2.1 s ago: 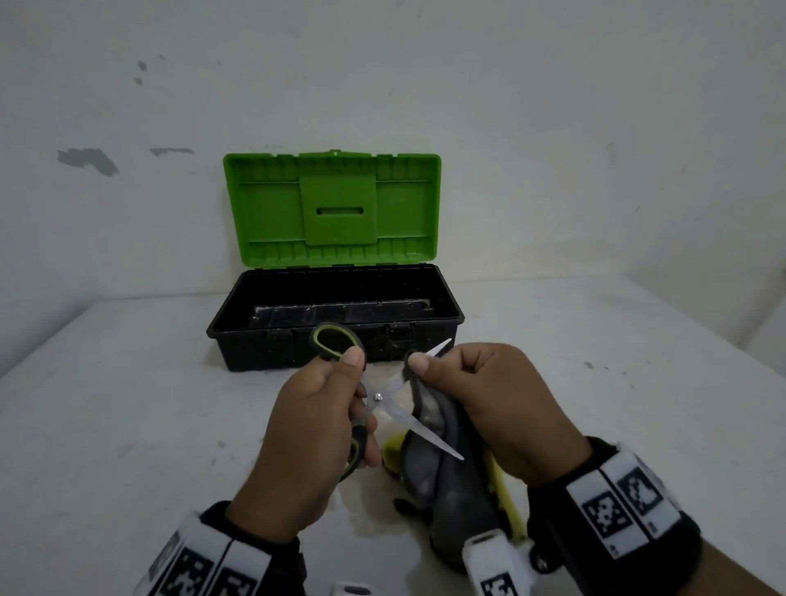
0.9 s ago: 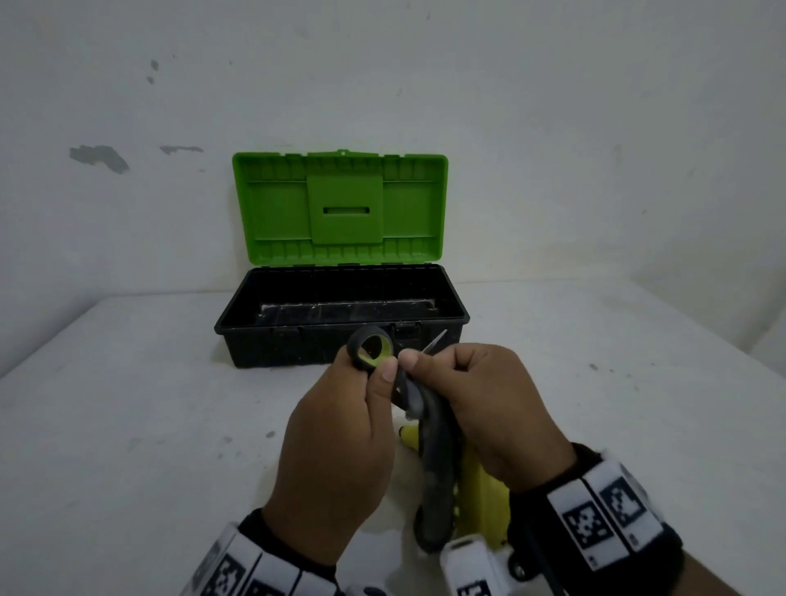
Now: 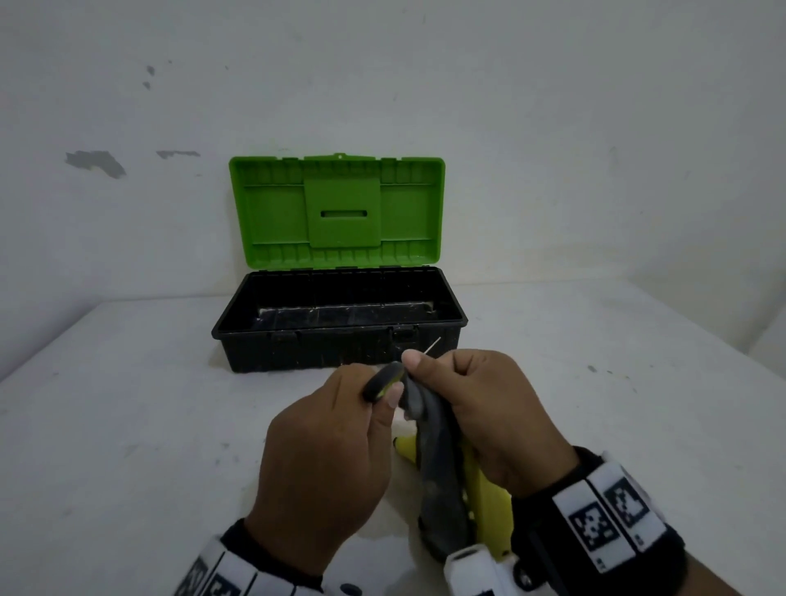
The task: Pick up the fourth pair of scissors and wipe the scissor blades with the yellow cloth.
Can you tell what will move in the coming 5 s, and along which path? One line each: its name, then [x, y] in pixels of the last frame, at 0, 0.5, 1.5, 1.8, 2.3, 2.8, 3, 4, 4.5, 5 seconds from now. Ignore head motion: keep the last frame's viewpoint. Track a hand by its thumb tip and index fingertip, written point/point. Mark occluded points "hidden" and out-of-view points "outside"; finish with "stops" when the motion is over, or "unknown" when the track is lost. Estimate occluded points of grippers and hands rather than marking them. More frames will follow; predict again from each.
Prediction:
scissors with black and green handles: [393, 379] [388, 379] [375, 403] [370, 407] [370, 411] [370, 412] [362, 406] [363, 377] [341, 376] [350, 349]
yellow and grey cloth: [454, 473] [455, 444] [456, 472] [455, 467] [460, 448] [461, 445] [478, 425] [452, 474] [441, 490] [446, 400]
left hand: [395, 389]/[379, 410] [391, 394]/[376, 402] [357, 356]/[365, 399] [353, 362]/[359, 405] [357, 366]/[364, 413] [356, 365]/[363, 415] [344, 363]/[358, 404] [356, 382]/[360, 381] [358, 378]/[330, 411] [374, 359]/[340, 383]
right hand: [408, 351]/[427, 401] [423, 327]/[436, 371] [407, 370]/[425, 396] [414, 361]/[431, 389] [435, 345]/[452, 378] [437, 345]/[455, 377] [476, 316]/[479, 361] [412, 367]/[405, 410] [397, 392]/[398, 429] [417, 329]/[405, 324]

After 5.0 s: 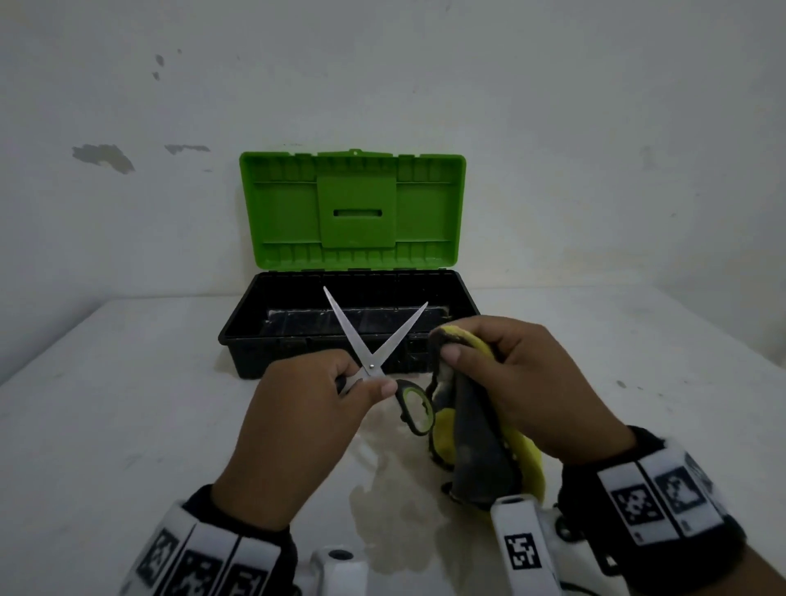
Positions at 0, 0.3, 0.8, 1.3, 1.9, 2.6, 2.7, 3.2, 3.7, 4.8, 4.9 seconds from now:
scissors with black and green handles: [372, 369] [381, 343] [398, 323] [406, 323] [394, 304] [392, 306] [388, 309] [390, 310] [393, 313] [396, 309] [398, 309]
yellow and grey cloth: [479, 430] [448, 425] [439, 392] [450, 388] [439, 365] [452, 363] [444, 373] [437, 372] [456, 352] [431, 385] [443, 375]
left hand: [399, 381]/[361, 406] [408, 360]/[370, 374] [421, 338]/[384, 355] [430, 338]/[396, 349] [419, 320]/[385, 334] [417, 322]/[379, 335] [410, 324]/[377, 338] [402, 322]/[375, 336] [410, 326]/[370, 345] [416, 322]/[394, 341] [417, 322]/[394, 342]
right hand: [446, 348]/[433, 343] [398, 337]/[410, 345] [427, 292]/[436, 316] [433, 290]/[447, 316] [412, 280]/[429, 302] [413, 284]/[429, 306] [401, 287]/[416, 309] [409, 280]/[416, 313] [454, 257]/[461, 292] [407, 296]/[424, 313] [424, 280]/[441, 299]

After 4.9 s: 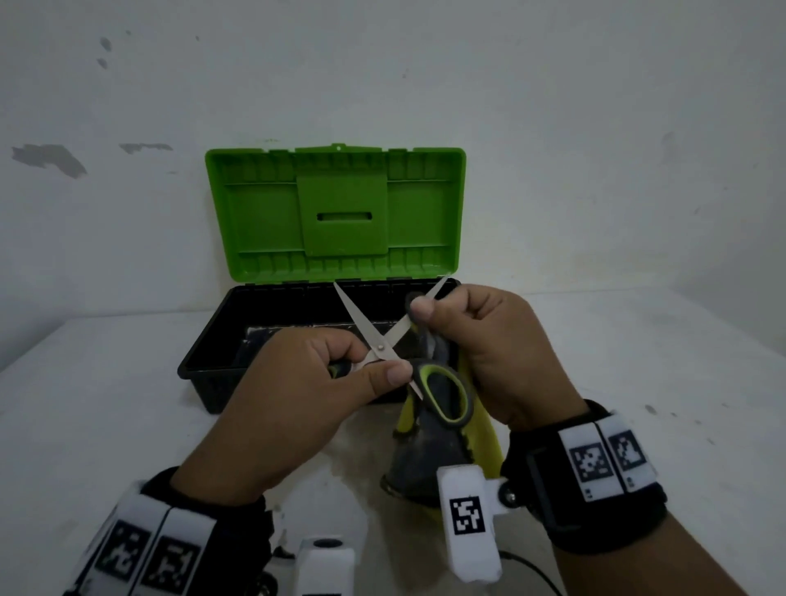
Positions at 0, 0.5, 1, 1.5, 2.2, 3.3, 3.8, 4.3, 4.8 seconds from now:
scissors with black and green handles: [382, 348] [383, 361] [405, 415] [405, 442] [384, 420] [386, 414] [394, 430] [390, 427] [394, 447]
yellow and grey cloth: [442, 430] [443, 442] [467, 472] [480, 544] [519, 567] outside [580, 509] [478, 589] [488, 586]
left hand: [406, 367]/[378, 389] [415, 386]/[381, 409] [444, 449]/[404, 469] [439, 460]/[382, 505] [423, 452]/[352, 464] [335, 378]/[379, 393] [350, 389]/[394, 416] [369, 399]/[393, 435] [370, 400]/[387, 453]
right hand: [416, 307]/[438, 329] [424, 306]/[443, 332] [452, 347]/[475, 380] [413, 406]/[447, 446] [497, 460]/[520, 478] [390, 594]/[400, 569] [539, 382]/[555, 409] [396, 442]/[423, 463] [417, 422]/[451, 465]

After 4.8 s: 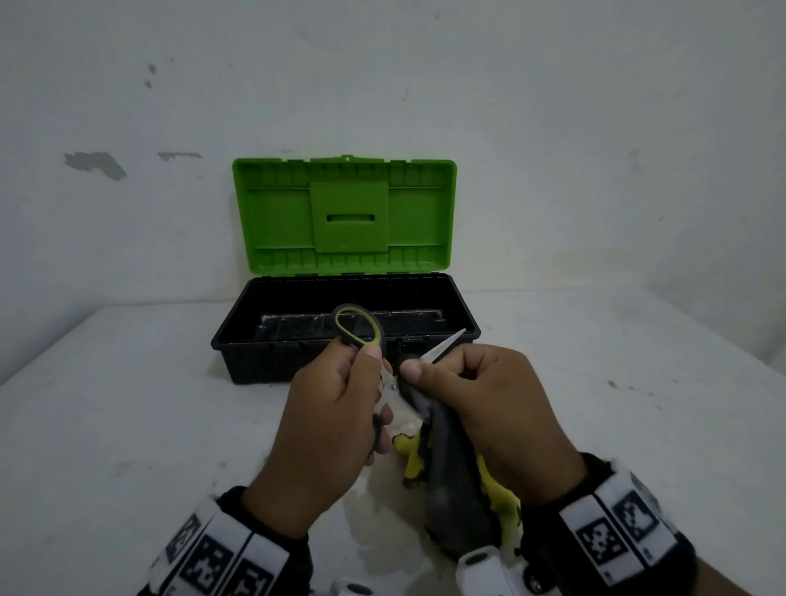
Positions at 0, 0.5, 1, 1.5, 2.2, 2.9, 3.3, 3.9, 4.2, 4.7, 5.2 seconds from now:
scissors with black and green handles: [392, 380] [395, 385] [390, 389] [399, 367] [393, 385] [389, 384] [387, 393] [396, 406] [393, 409] [381, 398] [396, 419]
yellow and grey cloth: [457, 473] [468, 448] [477, 442] [458, 474] [472, 421] [460, 450] [463, 443] [471, 462] [475, 446] [488, 431] [451, 428]
left hand: [374, 346]/[387, 384] [375, 346]/[385, 386] [367, 347]/[380, 393] [397, 368]/[400, 391] [384, 373]/[385, 387] [362, 346]/[376, 384] [361, 358]/[378, 397] [377, 370]/[396, 396] [365, 370]/[390, 398] [357, 366]/[380, 396] [385, 375]/[394, 412]
right hand: [408, 362]/[433, 397] [433, 335]/[455, 374] [446, 322]/[468, 362] [412, 345]/[432, 390] [457, 309]/[472, 349] [426, 345]/[444, 375] [438, 345]/[460, 376] [435, 355]/[466, 399] [452, 336]/[472, 377] [494, 311]/[495, 355] [420, 384]/[424, 380]

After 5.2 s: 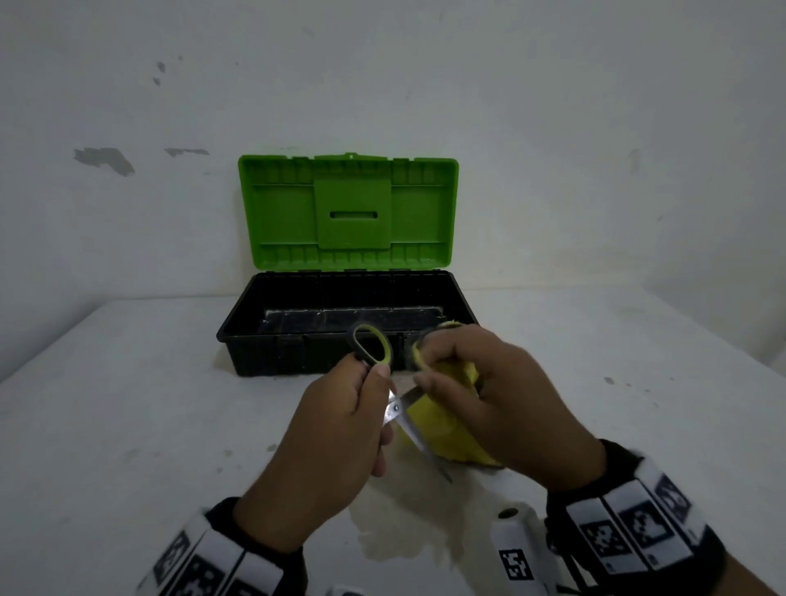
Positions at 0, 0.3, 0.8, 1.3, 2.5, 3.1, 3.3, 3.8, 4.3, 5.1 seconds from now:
scissors with black and green handles: [395, 407] [395, 415] [386, 422] [401, 422] [404, 445] [349, 411] [378, 403] [384, 408] [406, 403] [320, 359]
yellow and grey cloth: [450, 415] [459, 457] [496, 474] [454, 443] [458, 500] [529, 483] [501, 490] [443, 521] [453, 513] [519, 477]
left hand: [385, 364]/[394, 400] [389, 371]/[392, 406] [378, 372]/[386, 415] [395, 372]/[386, 423] [414, 402]/[405, 431] [338, 359]/[338, 413] [359, 363]/[361, 413] [359, 380]/[375, 418] [393, 381]/[394, 408] [295, 333]/[311, 363]
right hand: [420, 373]/[423, 369] [427, 397]/[404, 394] [476, 392]/[460, 386] [441, 379]/[438, 366] [407, 444]/[417, 455] [534, 380]/[528, 413] [493, 372]/[478, 408] [393, 418]/[405, 422] [420, 411]/[435, 419] [523, 365]/[535, 374]

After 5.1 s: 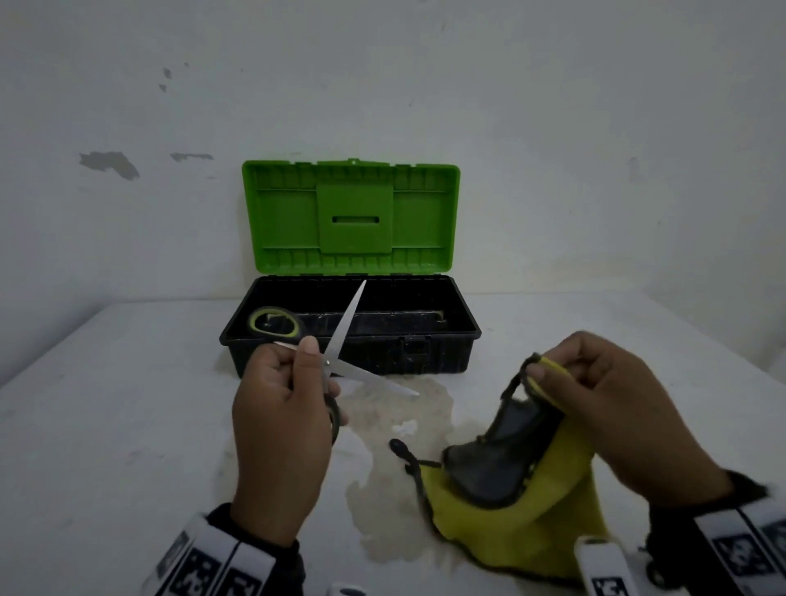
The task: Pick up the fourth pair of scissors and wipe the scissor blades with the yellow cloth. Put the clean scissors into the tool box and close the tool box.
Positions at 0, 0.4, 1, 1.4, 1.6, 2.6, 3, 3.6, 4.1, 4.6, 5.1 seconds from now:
scissors with black and green handles: [328, 364] [338, 362] [377, 360] [393, 372] [394, 373] [383, 311] [413, 274] [391, 327] stops
yellow and grey cloth: [522, 482] [529, 466] [547, 446] [547, 446] [547, 446] [547, 446] [547, 446] [547, 446] [547, 446] hidden hidden
left hand: [304, 338]/[319, 367] [317, 349]/[336, 360] [356, 352]/[375, 361] [334, 365]/[332, 349] [339, 376]/[357, 364] [321, 331]/[310, 330] [305, 329]/[281, 299] [302, 331]/[251, 286] [303, 332]/[253, 293] [247, 147]/[227, 180] [241, 167]/[243, 199]
right hand: [528, 371]/[540, 379] [515, 387]/[516, 378] [392, 409]/[386, 436] [419, 417]/[418, 443] [436, 407]/[437, 432] [387, 346]/[387, 361] [419, 283]/[425, 294] [395, 336]/[413, 337] [393, 314]/[421, 323] [463, 155]/[471, 199] [464, 163]/[455, 205]

